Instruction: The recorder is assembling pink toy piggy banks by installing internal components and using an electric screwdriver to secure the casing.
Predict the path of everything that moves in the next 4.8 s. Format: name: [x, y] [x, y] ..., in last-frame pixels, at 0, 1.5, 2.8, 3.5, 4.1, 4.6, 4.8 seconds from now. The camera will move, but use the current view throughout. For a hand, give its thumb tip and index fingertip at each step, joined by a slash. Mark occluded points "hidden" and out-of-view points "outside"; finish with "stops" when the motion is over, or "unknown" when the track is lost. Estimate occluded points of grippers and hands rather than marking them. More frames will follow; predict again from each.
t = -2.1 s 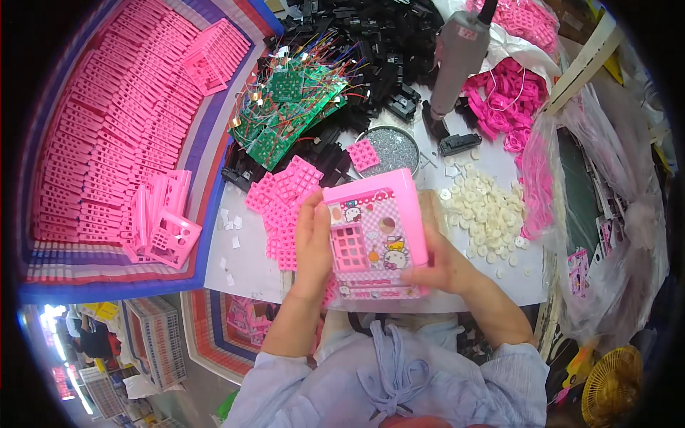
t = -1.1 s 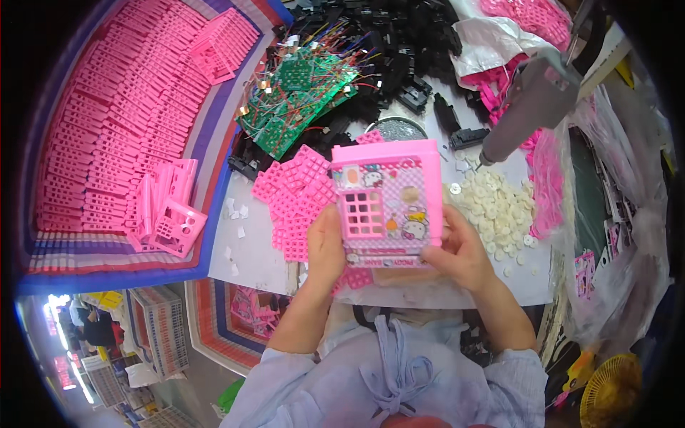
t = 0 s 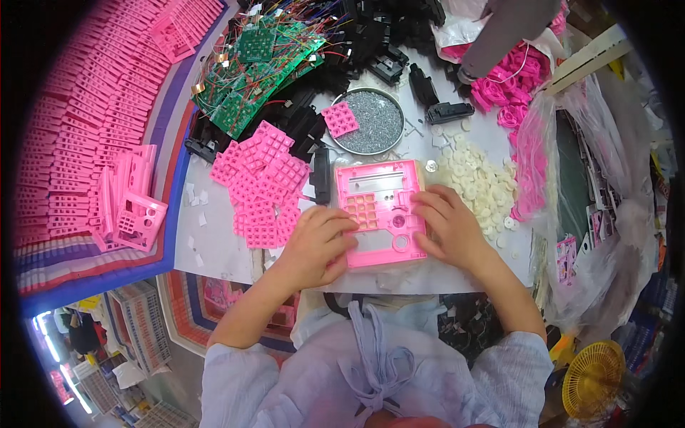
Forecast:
left hand: [343, 255]/[355, 240] [396, 252]/[391, 256] [375, 132]/[371, 130] [388, 219]/[386, 211] [397, 231]/[397, 214] [396, 227]/[393, 223] [390, 223]/[387, 220]
right hand: [421, 233]/[415, 209] [404, 239]/[405, 232] [407, 217]/[409, 208] [406, 217]/[408, 206] [410, 223]/[408, 212] [409, 223]/[405, 209] [416, 219]/[415, 208]

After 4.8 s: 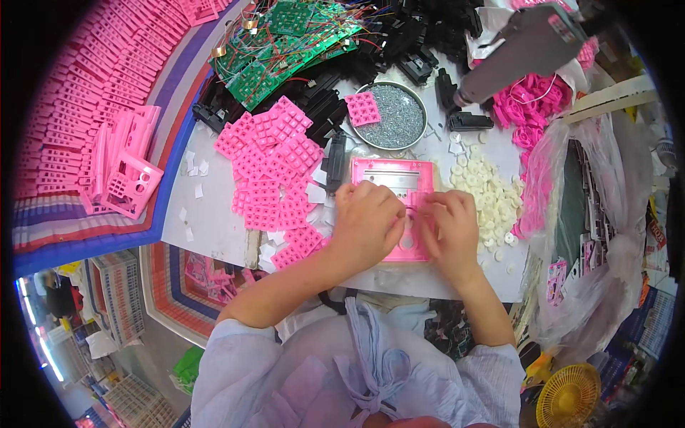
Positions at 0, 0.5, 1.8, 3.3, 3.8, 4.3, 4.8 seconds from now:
grey electric screwdriver: [524, 53] [524, 53] [524, 53] [524, 53] [538, 136] [529, 248] [513, 227]
small white plastic disc: hidden hidden [400, 241] [408, 220] stops
left hand: [399, 221]/[397, 218] [454, 290]/[449, 279] [397, 236]/[394, 251] [391, 129]/[389, 123] [407, 179]/[401, 178] [404, 248]/[407, 243] [400, 242]/[406, 226]
right hand: [425, 221]/[427, 210] [556, 314]/[546, 295] [409, 252]/[410, 242] [522, 183]/[555, 165] [490, 164]/[485, 109] [464, 265]/[473, 231] [451, 230]/[464, 205]

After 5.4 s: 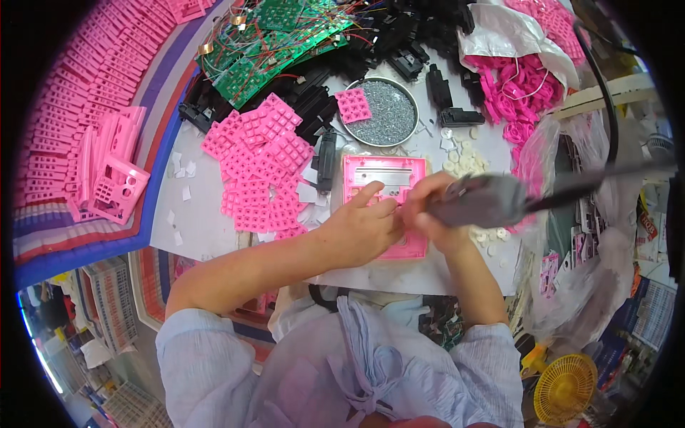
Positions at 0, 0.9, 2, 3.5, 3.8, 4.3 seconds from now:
grey electric screwdriver: [476, 202] [556, 106] stops
pink button keypad: hidden hidden [380, 204] [365, 206] [364, 207] hidden
left hand: [385, 237]/[394, 228] [293, 222]/[281, 210] [344, 222]/[348, 205] [330, 232]/[327, 191] [310, 221]/[312, 192] [222, 60]/[216, 63]
right hand: [416, 219]/[417, 197] [503, 202]/[517, 175] [377, 218]/[376, 199] [371, 197]/[377, 187] [368, 235]/[368, 189] [353, 267]/[358, 202]

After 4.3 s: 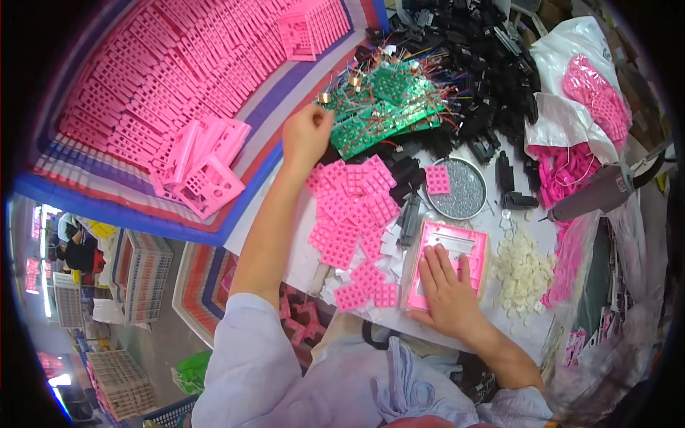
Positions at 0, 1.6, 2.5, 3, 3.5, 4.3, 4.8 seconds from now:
brown-backed circuit board with wires: [351, 134] [415, 258] [401, 249] [408, 250] [413, 256] [403, 246] [453, 322]
left hand: [340, 112]/[333, 113] [406, 264]/[406, 245] [394, 256]/[405, 243] [397, 254]/[420, 243] [401, 261]/[415, 243] [396, 260]/[402, 238] [437, 332]/[445, 315]
right hand: [409, 314]/[427, 261] [449, 266]/[439, 245] [472, 272]/[467, 265] [459, 272]/[452, 279] [487, 266]/[479, 279] [461, 332]/[454, 355] [458, 329]/[455, 301]

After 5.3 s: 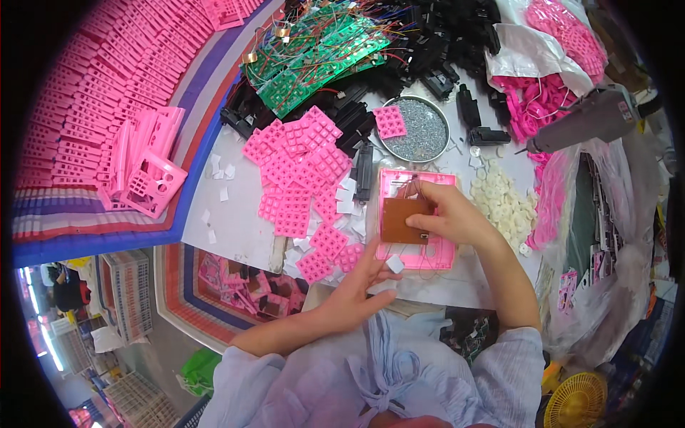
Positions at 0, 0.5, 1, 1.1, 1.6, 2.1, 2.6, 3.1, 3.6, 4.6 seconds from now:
grey electric screwdriver: [586, 120] [586, 120] [586, 120] [586, 120] [586, 120] [586, 120] [586, 120] [536, 172] [521, 228] [482, 204]
left hand: [393, 294]/[382, 236] [393, 272]/[397, 238] [382, 267]/[392, 239] [377, 259]/[391, 238] [357, 238]/[375, 225] [411, 144]/[410, 139] [426, 121]/[414, 118] [406, 227]/[408, 222] [407, 236]/[406, 229] [390, 237]/[391, 231]
right hand: [409, 221]/[403, 197] [413, 205]/[417, 178] [404, 248]/[397, 216] [405, 249]/[398, 217] [403, 252]/[397, 218] [396, 253]/[395, 216] [475, 196]/[489, 167] [474, 202]/[458, 170] [465, 251]/[461, 217] [418, 209]/[427, 198]

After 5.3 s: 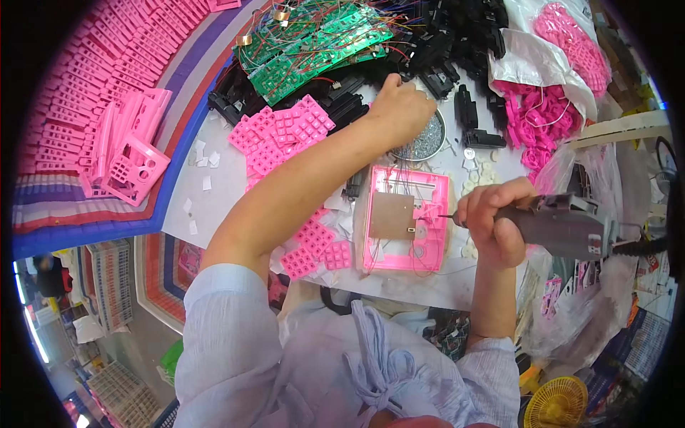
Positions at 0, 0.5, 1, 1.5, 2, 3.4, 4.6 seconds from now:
grey electric screwdriver: [546, 226] [542, 236] [533, 278] [533, 256] [483, 250] [476, 209] [581, 89]
left hand: [423, 122]/[417, 119] [428, 156]/[420, 150] [395, 255]/[400, 249] [412, 129]/[409, 124] [416, 116]/[403, 116] [374, 278]/[357, 268] [376, 253]/[377, 249]
right hand: [501, 229]/[495, 195] [494, 242]/[489, 209] [472, 300]/[469, 260] [483, 272]/[475, 234] [411, 254]/[420, 236] [390, 208]/[401, 193] [437, 246]/[437, 233]

